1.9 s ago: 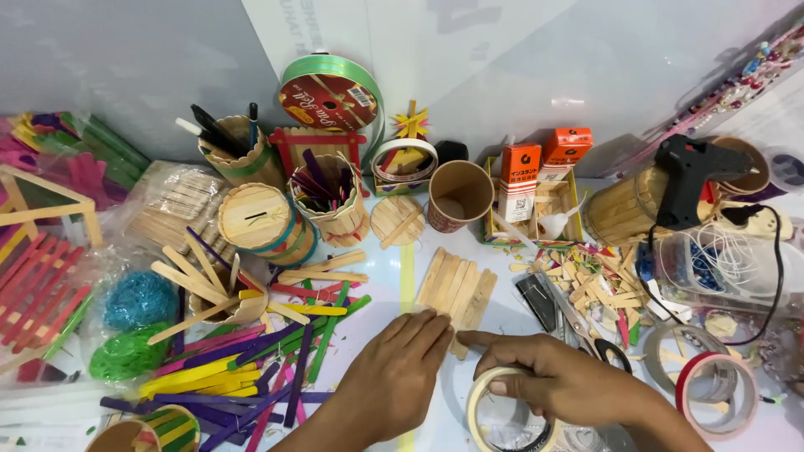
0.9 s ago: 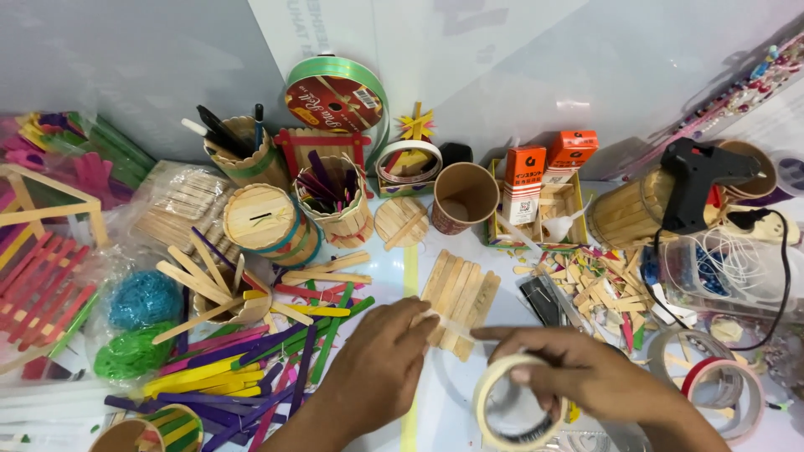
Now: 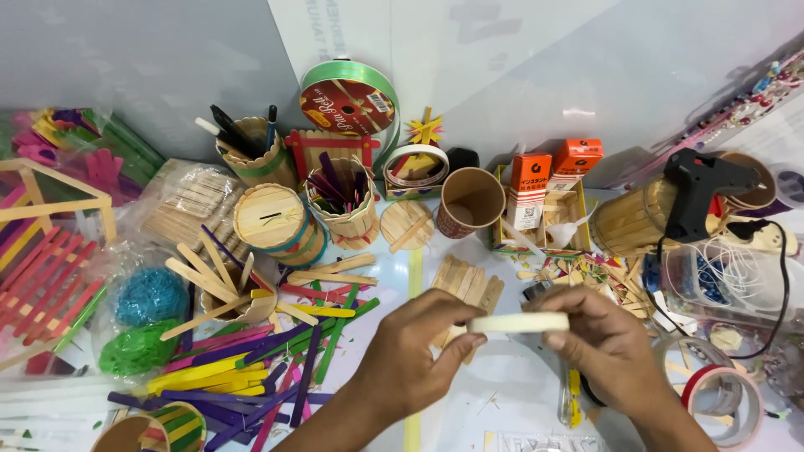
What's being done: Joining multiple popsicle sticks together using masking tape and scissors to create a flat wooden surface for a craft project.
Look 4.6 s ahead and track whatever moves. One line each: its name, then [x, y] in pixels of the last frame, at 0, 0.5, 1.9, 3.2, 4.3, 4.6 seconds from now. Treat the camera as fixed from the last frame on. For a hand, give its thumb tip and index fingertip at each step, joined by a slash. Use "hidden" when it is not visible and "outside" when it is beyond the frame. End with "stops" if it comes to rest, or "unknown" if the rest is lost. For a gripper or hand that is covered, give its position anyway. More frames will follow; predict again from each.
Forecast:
left hand: [480, 336]/[481, 316] [473, 332]/[471, 310] [440, 294]/[441, 303] [427, 298]/[425, 308] stops
right hand: [548, 335]/[537, 313] [538, 346]/[530, 323] [508, 332]/[490, 309] [501, 332]/[486, 337] [507, 330]/[500, 343] [510, 334]/[502, 346]

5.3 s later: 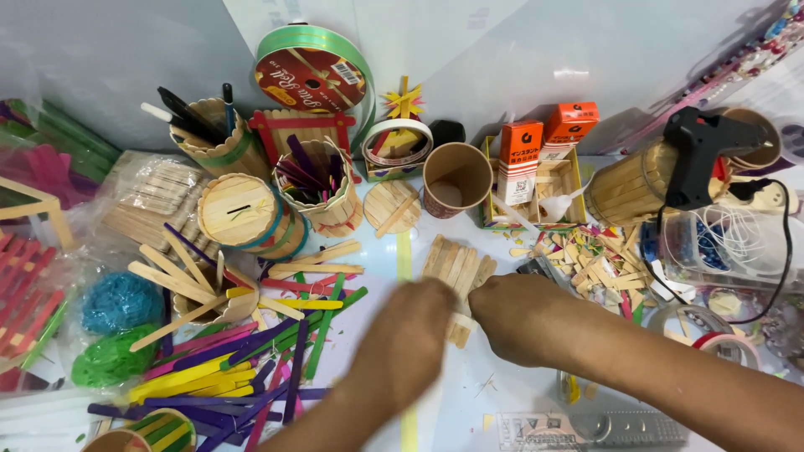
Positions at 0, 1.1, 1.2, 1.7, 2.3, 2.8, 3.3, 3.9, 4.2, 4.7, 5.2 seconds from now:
masking tape roll: hidden hidden hidden [514, 317] [488, 337] [466, 311] [467, 303] [471, 302] [464, 309] [475, 252] [453, 264]
taped popsicle stick panel: [456, 285] [456, 285] [456, 285] [467, 307] [463, 337] [428, 353] [429, 360] [426, 363] [423, 364] [417, 353] [417, 353]
left hand: [435, 307]/[449, 312] [465, 352]/[447, 301] [465, 355]/[447, 301] [427, 315]/[450, 288] [390, 256]/[401, 226] [422, 315]/[448, 292] [446, 340]/[438, 334] [452, 342]/[442, 344] [448, 345]/[438, 341] [425, 244]/[400, 288] [457, 257]/[460, 285]
right hand: [512, 319]/[499, 326] [510, 322]/[502, 327] [509, 323]/[500, 328] [517, 324]/[518, 327] [491, 351]/[503, 353] [469, 334]/[456, 323] [470, 324]/[458, 314] [475, 320]/[462, 310] [469, 314]/[474, 319] [487, 301]/[468, 318] [440, 367]/[437, 346]

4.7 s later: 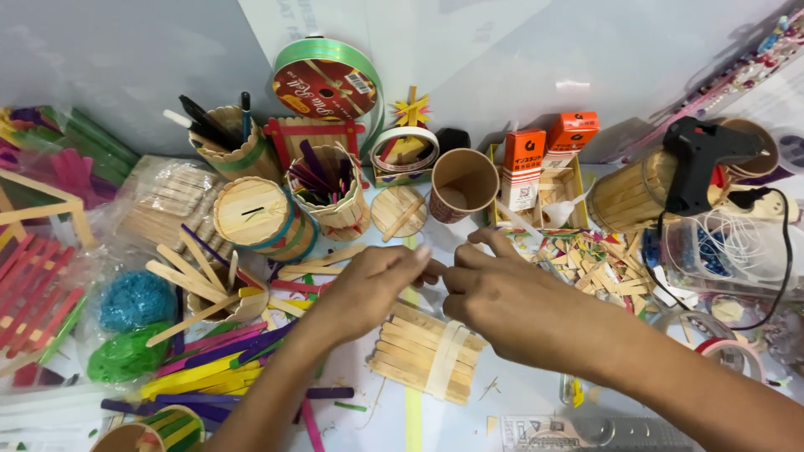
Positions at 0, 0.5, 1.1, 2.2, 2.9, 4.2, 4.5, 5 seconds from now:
masking tape roll: [479, 255] [457, 266] [456, 276] [454, 279] [455, 278] [462, 291] [458, 336] [463, 330]
black-handled scissors: [598, 358] [598, 358] [591, 325] [543, 355] [542, 357] [527, 341] [530, 331] [518, 300]
left hand: [430, 247]/[406, 289] [461, 260]/[464, 287] [455, 276]/[473, 295] [451, 272]/[475, 288] [449, 271]/[474, 287] [443, 275]/[466, 303] [455, 320]/[463, 348] [443, 309]/[455, 344]
right hand: [491, 303]/[472, 320] [445, 366]/[441, 346] [600, 361]/[616, 329] [569, 394]/[545, 351] [571, 398]/[546, 350] [553, 376]/[530, 336] [551, 367]/[533, 327] [559, 328]/[535, 303]

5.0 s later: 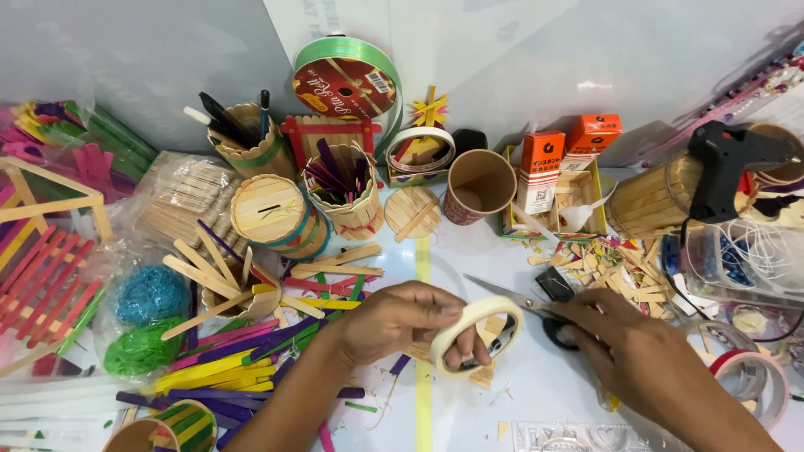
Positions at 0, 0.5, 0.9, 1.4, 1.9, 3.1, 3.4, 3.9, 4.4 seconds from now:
masking tape roll: [477, 335] [515, 310] [578, 261] [575, 259] [527, 283] [491, 282] [485, 292] hidden hidden
taped popsicle stick panel: [455, 342] [455, 342] [452, 335] [431, 307] stops
left hand: [458, 314]/[469, 350] [464, 275]/[496, 299] [478, 385]/[481, 358] [385, 341]/[412, 345] [442, 289]/[464, 299] [409, 295]/[407, 305] [407, 299]/[404, 310] [405, 315]/[402, 322] [406, 316]/[402, 323]
right hand: [573, 336]/[548, 309] [539, 315]/[531, 298] [604, 266]/[587, 251] [600, 262]/[581, 250] [552, 289]/[550, 284] [515, 288]/[496, 252] [501, 296]/[468, 279] [503, 299]/[492, 306] [496, 301]/[495, 311]

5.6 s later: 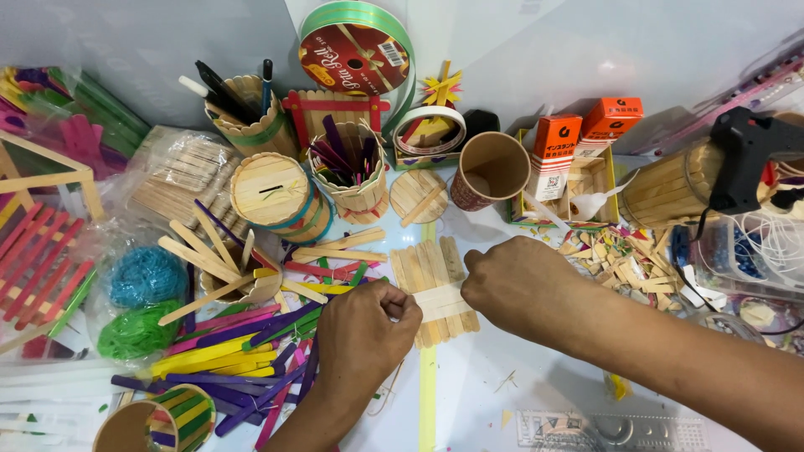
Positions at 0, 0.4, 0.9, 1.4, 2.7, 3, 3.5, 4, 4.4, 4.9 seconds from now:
masking tape roll: hidden hidden hidden hidden [498, 267] [498, 262] [505, 245] stops
black-handled scissors: [546, 303] [546, 303] [546, 303] [546, 303] [546, 303] [546, 303] [537, 290] [559, 307] [546, 351] [508, 329]
left hand: [409, 303]/[405, 311] [413, 299]/[406, 313] [403, 293]/[385, 320] [439, 338]/[457, 298] [454, 292]/[462, 264] [488, 284]/[478, 270] [482, 274]/[471, 256] stops
right hand: [504, 287]/[502, 300] [503, 289]/[499, 305] [503, 288]/[496, 305] [497, 289]/[490, 310] [515, 272]/[489, 258] [509, 269]/[484, 241] [564, 324]/[564, 275] [576, 343]/[571, 298] [562, 401]/[554, 345] [519, 371]/[515, 325]

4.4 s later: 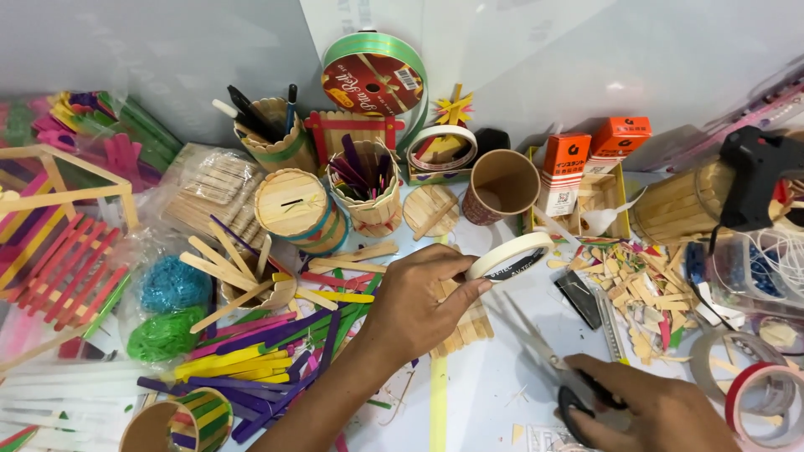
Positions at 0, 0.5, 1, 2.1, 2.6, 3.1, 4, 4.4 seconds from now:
masking tape roll: [510, 257] [512, 257] [511, 254] [475, 294] [464, 269] [458, 258] [425, 252] [414, 253]
taped popsicle stick panel: [459, 314] [459, 314] [459, 314] [459, 314] [453, 291] [450, 300] stops
black-handled scissors: [558, 367] [519, 343] [513, 336] [544, 317] stops
brown paper cup with red print: [501, 186] [501, 186] [501, 186] [501, 186] [501, 186] [501, 186] [514, 272] [501, 402]
left hand: [487, 284]/[478, 266] [489, 285]/[478, 268] [488, 281]/[477, 264] [442, 275]/[452, 283] [422, 249]/[438, 259] [407, 244]/[425, 250] [368, 237]/[398, 244] [355, 236]/[387, 243]
right hand: [574, 418]/[566, 361] [531, 386]/[526, 340] [528, 374]/[522, 329] [567, 351]/[567, 312] [447, 369]/[456, 307] [477, 306]/[489, 271] [530, 212]/[538, 245] [461, 419]/[471, 417]

